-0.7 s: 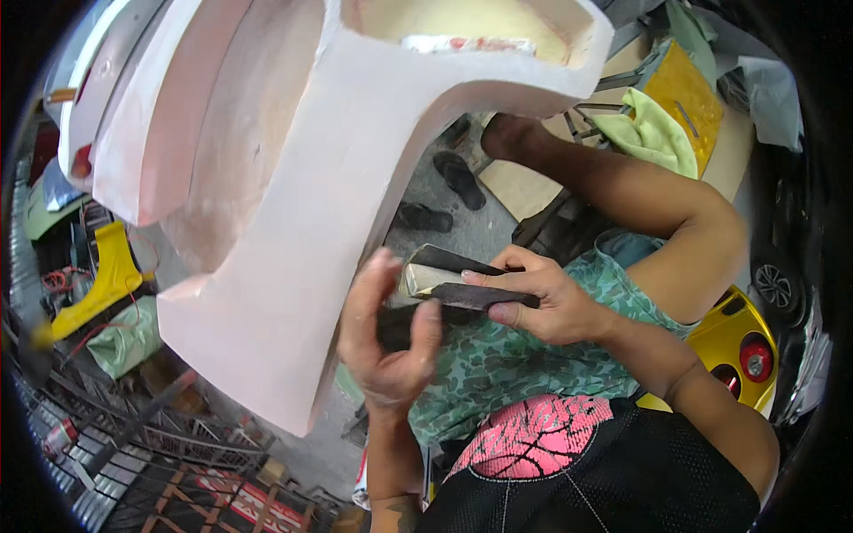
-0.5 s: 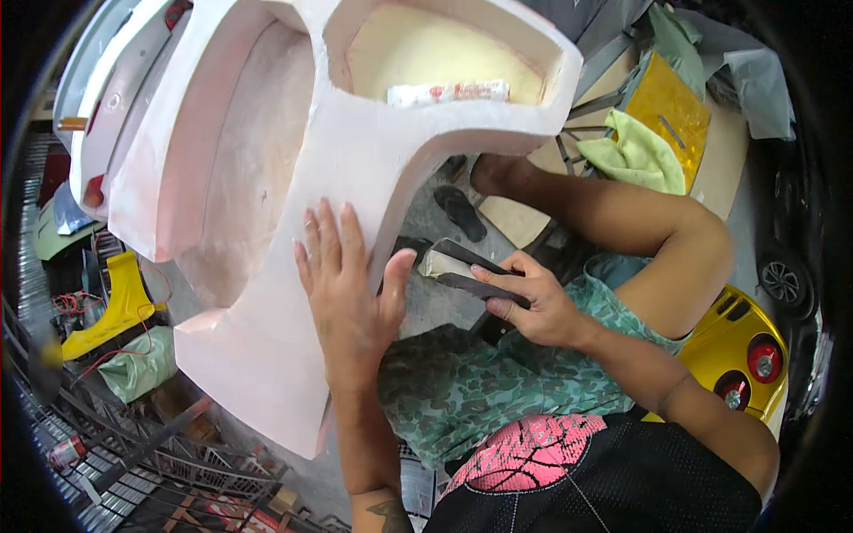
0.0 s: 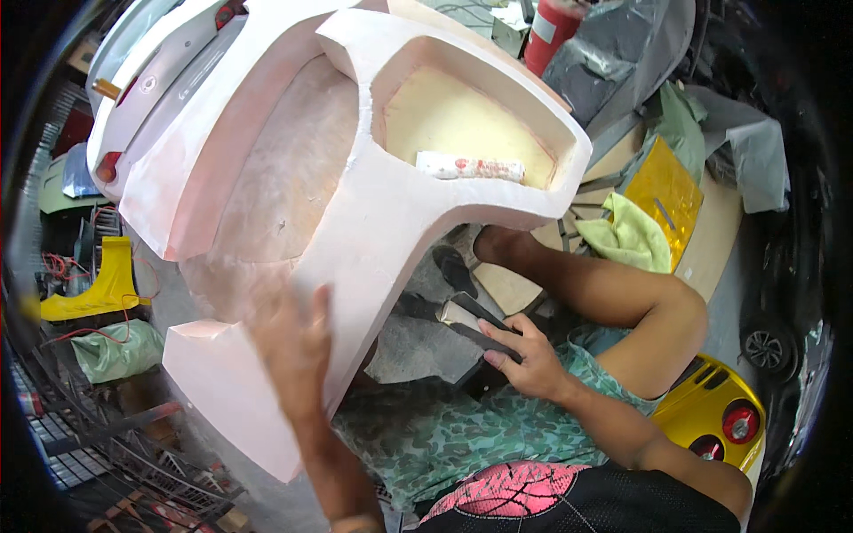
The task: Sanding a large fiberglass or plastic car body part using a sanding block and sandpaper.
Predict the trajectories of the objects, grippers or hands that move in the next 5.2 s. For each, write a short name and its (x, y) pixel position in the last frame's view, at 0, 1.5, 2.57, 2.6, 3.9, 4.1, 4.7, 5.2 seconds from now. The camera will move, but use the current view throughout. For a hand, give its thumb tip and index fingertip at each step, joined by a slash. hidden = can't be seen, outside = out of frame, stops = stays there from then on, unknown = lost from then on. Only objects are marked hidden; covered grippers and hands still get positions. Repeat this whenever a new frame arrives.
sanding block wrapped in black sandpaper: (480, 326) (383, 131) (395, 116) (376, 126) (411, 207) (393, 207) (417, 218) (404, 203)
left hand: (329, 294)/(283, 269) (319, 384)/(257, 370) stops
right hand: (488, 359)/(481, 323) (382, 160)/(376, 133) (403, 180)/(396, 155) (390, 171)/(387, 147) (440, 238)/(404, 202) (426, 233)/(384, 214) (426, 239)/(393, 209) (420, 232)/(386, 212)

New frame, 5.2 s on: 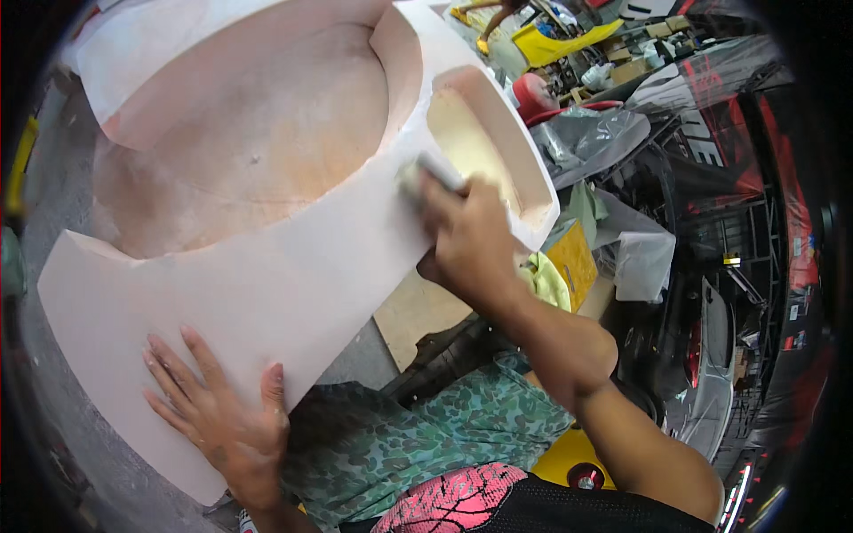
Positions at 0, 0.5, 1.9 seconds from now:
sanding block wrapped in black sandpaper: (444, 191) (393, 271) (491, 328)
left hand: (265, 363)/(182, 327) (258, 366)/(180, 330) (211, 234)/(199, 189)
right hand: (442, 223)/(423, 191) (415, 266)/(379, 267) (488, 335)/(479, 310)

